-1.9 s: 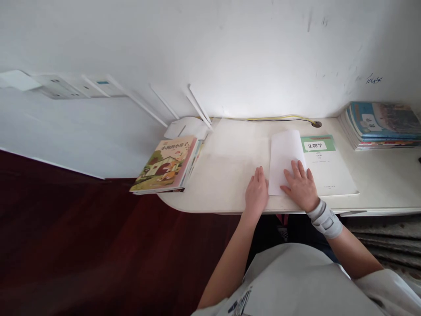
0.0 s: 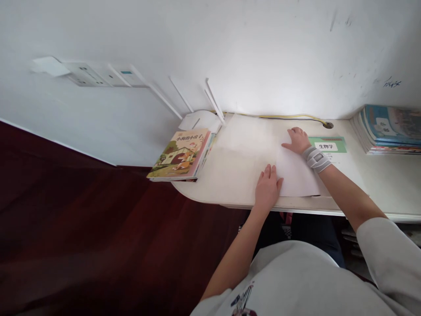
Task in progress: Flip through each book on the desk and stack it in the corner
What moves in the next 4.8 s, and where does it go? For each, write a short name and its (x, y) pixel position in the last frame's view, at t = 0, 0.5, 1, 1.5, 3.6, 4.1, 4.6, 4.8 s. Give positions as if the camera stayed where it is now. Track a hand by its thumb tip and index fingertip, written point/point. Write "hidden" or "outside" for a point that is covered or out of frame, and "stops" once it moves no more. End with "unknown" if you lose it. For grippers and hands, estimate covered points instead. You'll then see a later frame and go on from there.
green biology textbook: (314, 167) (316, 166) (313, 166) (312, 166) (322, 177) (320, 178) (318, 183) (317, 182)
left hand: (281, 178)/(275, 166) (304, 197)/(307, 190) (292, 193)/(295, 194) (293, 195)/(297, 196) (328, 174)/(319, 152) (299, 162)/(296, 147) (301, 145)/(295, 152) (300, 145)/(297, 148)
right hand: (283, 144)/(287, 131) (300, 139)/(304, 129) (293, 149)/(296, 134) (295, 154)/(289, 144) (373, 169)/(348, 163) (357, 185)/(364, 174) (358, 170)/(356, 169) (357, 170)/(356, 168)

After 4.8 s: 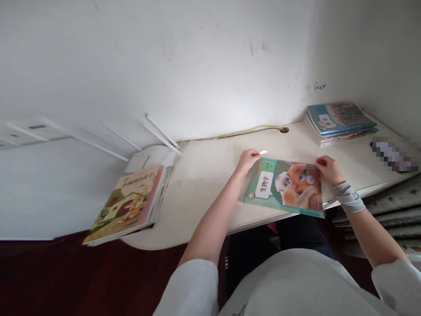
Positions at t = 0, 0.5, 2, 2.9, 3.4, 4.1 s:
green biology textbook: (285, 186) (283, 181) (276, 183) (277, 182) stops
left hand: (260, 156)/(260, 159) (251, 157)/(254, 157) (239, 185)/(241, 180) (239, 205)/(239, 212) (264, 174)/(259, 163) (243, 161)/(243, 162)
right hand: (315, 164)/(315, 163) (309, 156)/(306, 154) (296, 176)/(296, 165) (316, 183)/(317, 186) (284, 177)/(281, 163) (294, 159)/(300, 152)

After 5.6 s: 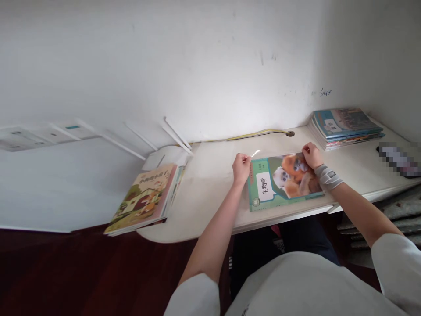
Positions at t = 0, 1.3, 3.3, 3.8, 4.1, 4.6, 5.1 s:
green biology textbook: (285, 180) (282, 183) (321, 210) (340, 136) (344, 117) (338, 116) (336, 113)
left hand: (250, 158)/(248, 158) (255, 164)/(251, 169) (284, 193)/(274, 180) (276, 193)/(271, 179) (275, 196)/(272, 180) (277, 199)/(277, 184) (231, 169)/(223, 165)
right hand: (304, 150)/(302, 150) (301, 154)/(308, 159) (350, 213)/(346, 210) unknown

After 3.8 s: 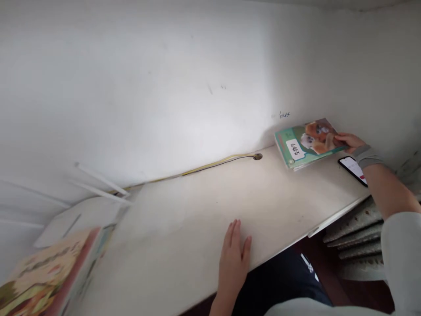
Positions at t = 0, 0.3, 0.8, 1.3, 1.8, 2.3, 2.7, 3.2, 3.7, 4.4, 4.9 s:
green biology textbook: (303, 165) (306, 140) (301, 139) (300, 145) stops
peach picture book with a house on the cover: (41, 283) (41, 283) (41, 283) (41, 283) (41, 283) (41, 283) (41, 283) (41, 283) (26, 309) (131, 223) (218, 217)
clear plastic book cover: hidden hidden hidden (218, 210) (217, 211) (209, 188) (231, 210) (227, 224) (217, 218) stops
left hand: (246, 240)/(239, 221) (246, 242)/(241, 223) (250, 245)/(248, 226) (189, 217)/(178, 212) (167, 223)/(174, 222) (229, 218)/(235, 216) (172, 256)/(174, 249) (185, 264)/(181, 250) (80, 281)/(43, 289) (52, 267)/(60, 241) (195, 226)/(199, 218)

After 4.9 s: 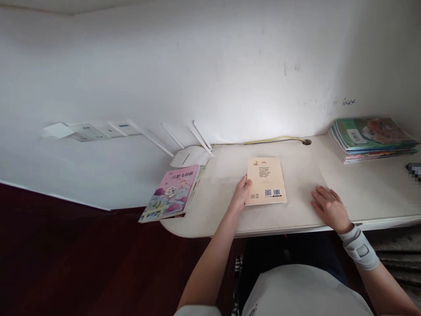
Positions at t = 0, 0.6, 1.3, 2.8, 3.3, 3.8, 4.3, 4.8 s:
peach picture book with a house on the cover: (265, 181) (264, 181) (263, 177) (278, 175) (278, 178) (277, 178) (278, 179) (279, 184)
left hand: (253, 179)/(254, 176) (250, 185)/(251, 185) (244, 180)/(250, 174) (299, 192)/(307, 187) (304, 197)/(310, 192) (303, 196)/(307, 190) (304, 196)/(307, 188) (306, 198)/(309, 189)
right hand: (314, 200)/(311, 193) (279, 205)/(282, 188) (280, 205)/(279, 190) (305, 195)/(313, 182) (314, 191)/(313, 182) (315, 190)/(314, 181) (311, 192)/(314, 180) (314, 191)/(311, 180)

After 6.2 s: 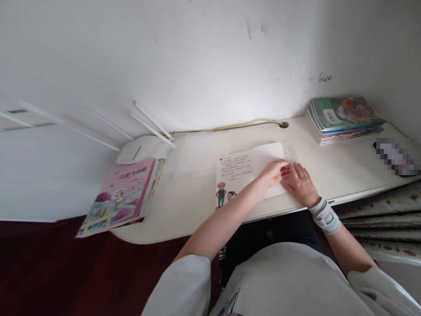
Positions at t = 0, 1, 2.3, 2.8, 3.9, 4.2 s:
clear plastic book cover: (243, 172) (244, 174) (245, 177) (244, 178) (242, 180) (242, 181)
left hand: (290, 163)/(288, 163) (282, 153)/(283, 144) (276, 145)/(278, 146) (276, 156)/(280, 151) (279, 197)/(282, 189) (277, 198)/(281, 191)
right hand: (286, 182)/(289, 165) (289, 181)/(285, 173) (287, 182)/(283, 171) (287, 181)/(284, 172) (293, 179)/(288, 170) (289, 178)/(290, 168)

